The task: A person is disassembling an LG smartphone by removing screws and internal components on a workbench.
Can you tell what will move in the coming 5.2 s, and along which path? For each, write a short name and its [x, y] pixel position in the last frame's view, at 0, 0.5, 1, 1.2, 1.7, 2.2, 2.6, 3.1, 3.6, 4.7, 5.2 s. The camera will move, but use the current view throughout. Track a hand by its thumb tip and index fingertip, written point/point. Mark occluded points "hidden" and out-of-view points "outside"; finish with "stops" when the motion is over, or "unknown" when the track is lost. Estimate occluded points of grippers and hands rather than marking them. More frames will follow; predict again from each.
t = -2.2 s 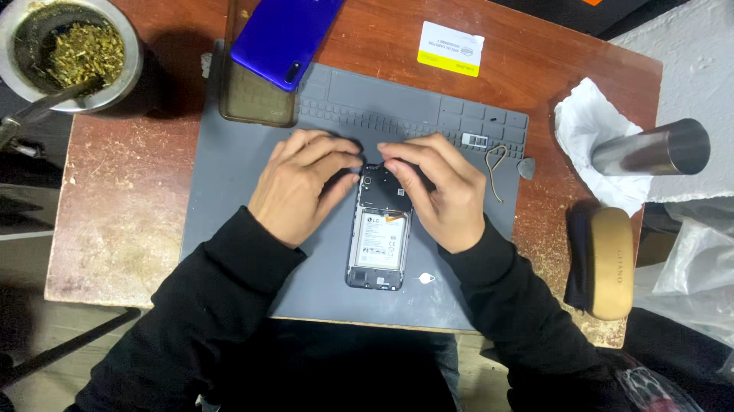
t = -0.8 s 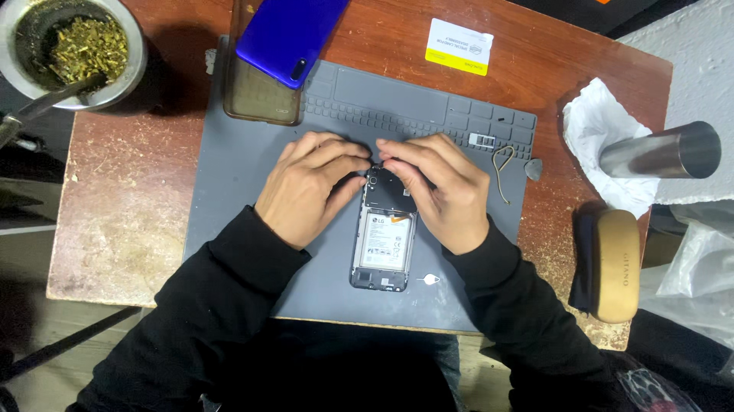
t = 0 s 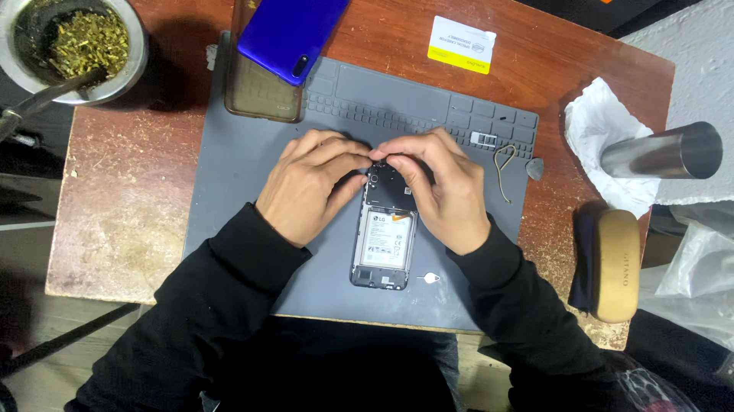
small dark precision screwdriver: [392, 159] [390, 155] [392, 154] [391, 154] [391, 152] [402, 147] [399, 150] [389, 156] [388, 158] [397, 156] [422, 150]
left hand: [365, 177]/[365, 166] [366, 177]/[366, 166] [367, 178]/[366, 168] [368, 179]/[366, 169] [368, 177]/[368, 166] [363, 167]/[369, 153] [368, 168]/[366, 160] [371, 168]/[367, 162] stops
right hand: [389, 156]/[382, 143] [389, 154]/[369, 141] [400, 154]/[372, 137] [383, 160]/[371, 155] [388, 155]/[370, 139] [401, 150]/[384, 132] [386, 158]/[373, 140] [401, 148]/[378, 136] [397, 153]/[376, 138] [396, 157]/[384, 141] [416, 148]/[406, 136]

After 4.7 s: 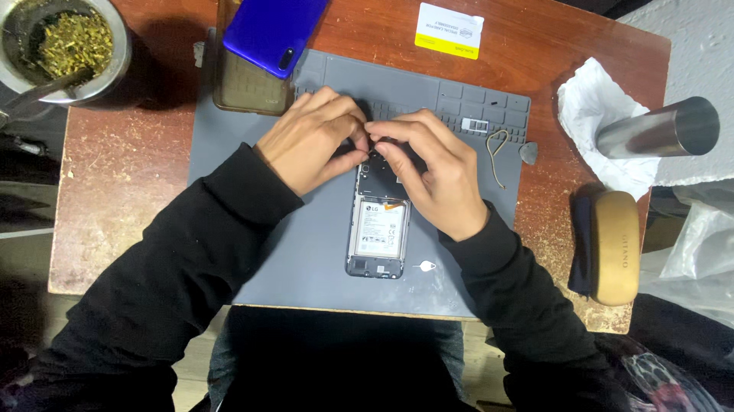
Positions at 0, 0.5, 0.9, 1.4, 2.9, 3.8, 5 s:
small dark precision screwdriver: [383, 141] [406, 133] [413, 133] [405, 137] [392, 143] [387, 140] [384, 152]
left hand: [365, 153]/[352, 151] [366, 153]/[353, 147] [365, 152]/[354, 149] [347, 139]/[340, 137] [364, 136]/[375, 129] [369, 154]/[367, 151] [371, 154]/[369, 148]
right hand: [382, 142]/[369, 126] [401, 131]/[389, 119] [409, 133]/[400, 117] [401, 137]/[392, 122] [390, 143]/[380, 128] [391, 142]/[372, 133] [381, 152]/[373, 140]

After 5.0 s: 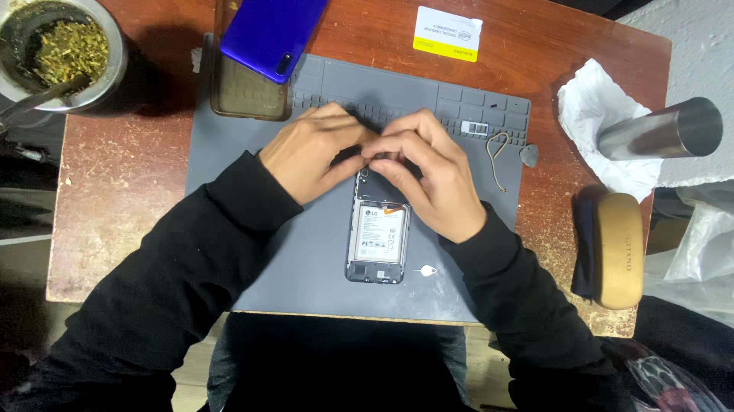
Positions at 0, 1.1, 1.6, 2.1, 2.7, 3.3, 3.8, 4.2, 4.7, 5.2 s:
small dark precision screwdriver: [382, 157] [388, 146] [389, 148] [399, 149] [390, 151] [390, 153] [385, 157] [388, 151] stops
right hand: [378, 157]/[370, 145] [396, 144]/[373, 130] [395, 145]/[373, 132] [410, 141]/[391, 135] [401, 145]/[382, 139] [400, 145]/[380, 140] [393, 150]/[368, 145] [391, 149]/[368, 134] [391, 148]/[372, 139] [379, 160]/[370, 148]

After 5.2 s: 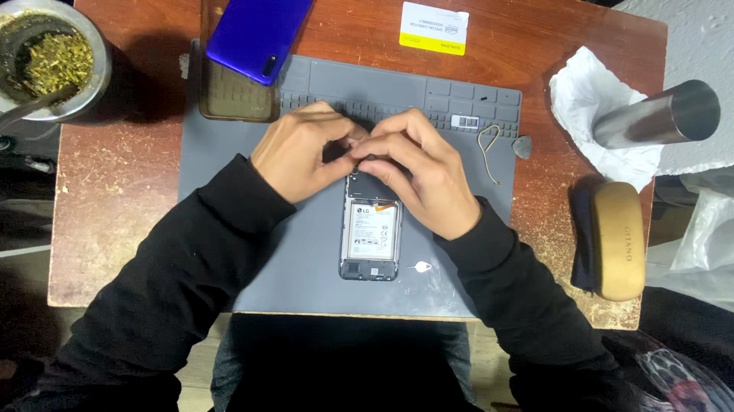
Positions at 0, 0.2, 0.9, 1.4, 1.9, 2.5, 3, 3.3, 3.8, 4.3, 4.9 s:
small dark precision screwdriver: [373, 147] [374, 147] [403, 133] [402, 134] [400, 135] [401, 134] [402, 136] [401, 136] [395, 139] [396, 141] [387, 148]
left hand: [357, 154]/[362, 148] [355, 152]/[357, 149] [359, 150]/[362, 148] [362, 155]/[364, 149] [363, 151]/[361, 152] [364, 149]/[360, 152] [340, 143]/[346, 140] [328, 143]/[329, 139] [331, 131]/[335, 131] [334, 131]/[339, 130] [335, 135]/[340, 125]
right hand: [364, 156]/[355, 144] [374, 148]/[353, 134] [400, 136]/[379, 118] [397, 138]/[377, 119] [396, 138]/[376, 121] [396, 138]/[377, 121] [396, 139]/[377, 121] [395, 140]/[376, 124] [390, 142]/[369, 127] [388, 146]/[373, 130] [380, 153]/[368, 139]

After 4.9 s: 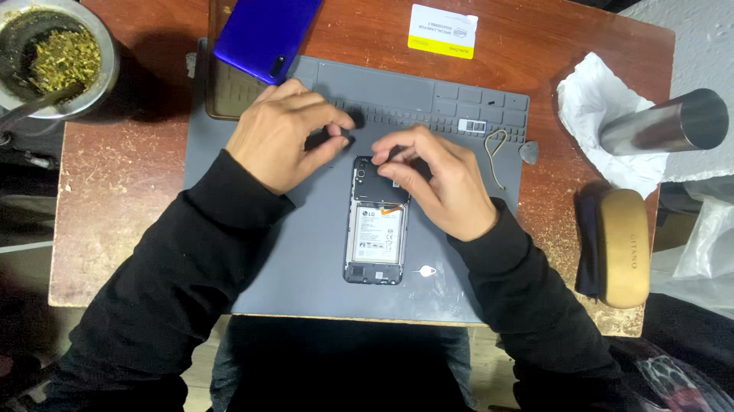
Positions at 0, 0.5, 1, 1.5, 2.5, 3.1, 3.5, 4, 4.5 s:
small dark precision screwdriver: [396, 152] [398, 150] [398, 149] [394, 155] [399, 145] [397, 152] [395, 156] [407, 147] [432, 135]
left hand: [342, 137]/[346, 128] [352, 158]/[361, 152] [345, 148]/[350, 138] [361, 161]/[365, 152] [366, 164]/[368, 155] [373, 165]/[369, 161] [375, 165]/[374, 158] [377, 162]/[369, 150] [379, 158]/[368, 155]
right hand: [388, 157]/[376, 143] [393, 155]/[375, 141] [399, 151]/[383, 142] [393, 155]/[368, 144] [398, 148]/[372, 133] [386, 159]/[374, 147] [389, 157]/[378, 147] [401, 150]/[381, 140] [430, 132]/[409, 126]

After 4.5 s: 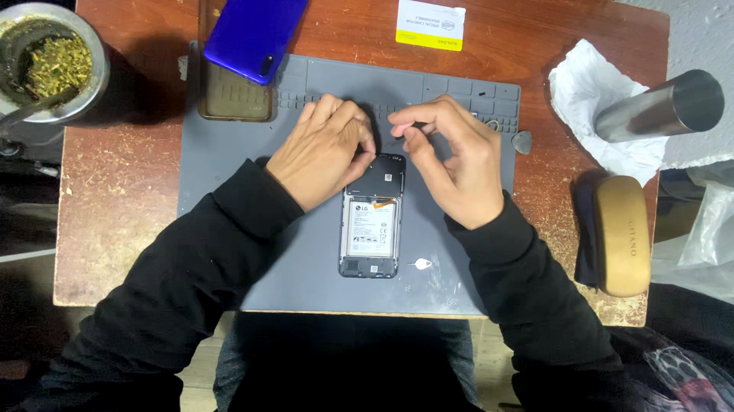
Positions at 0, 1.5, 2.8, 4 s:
small dark precision screwdriver: [417, 126] [387, 148] stops
left hand: [371, 154]/[360, 151] [324, 119]/[329, 120] [332, 122]/[332, 124] [354, 142]/[344, 139]
right hand: [416, 124]/[395, 118] [383, 149]/[367, 146] [382, 153]/[356, 138] [379, 154]/[359, 137]

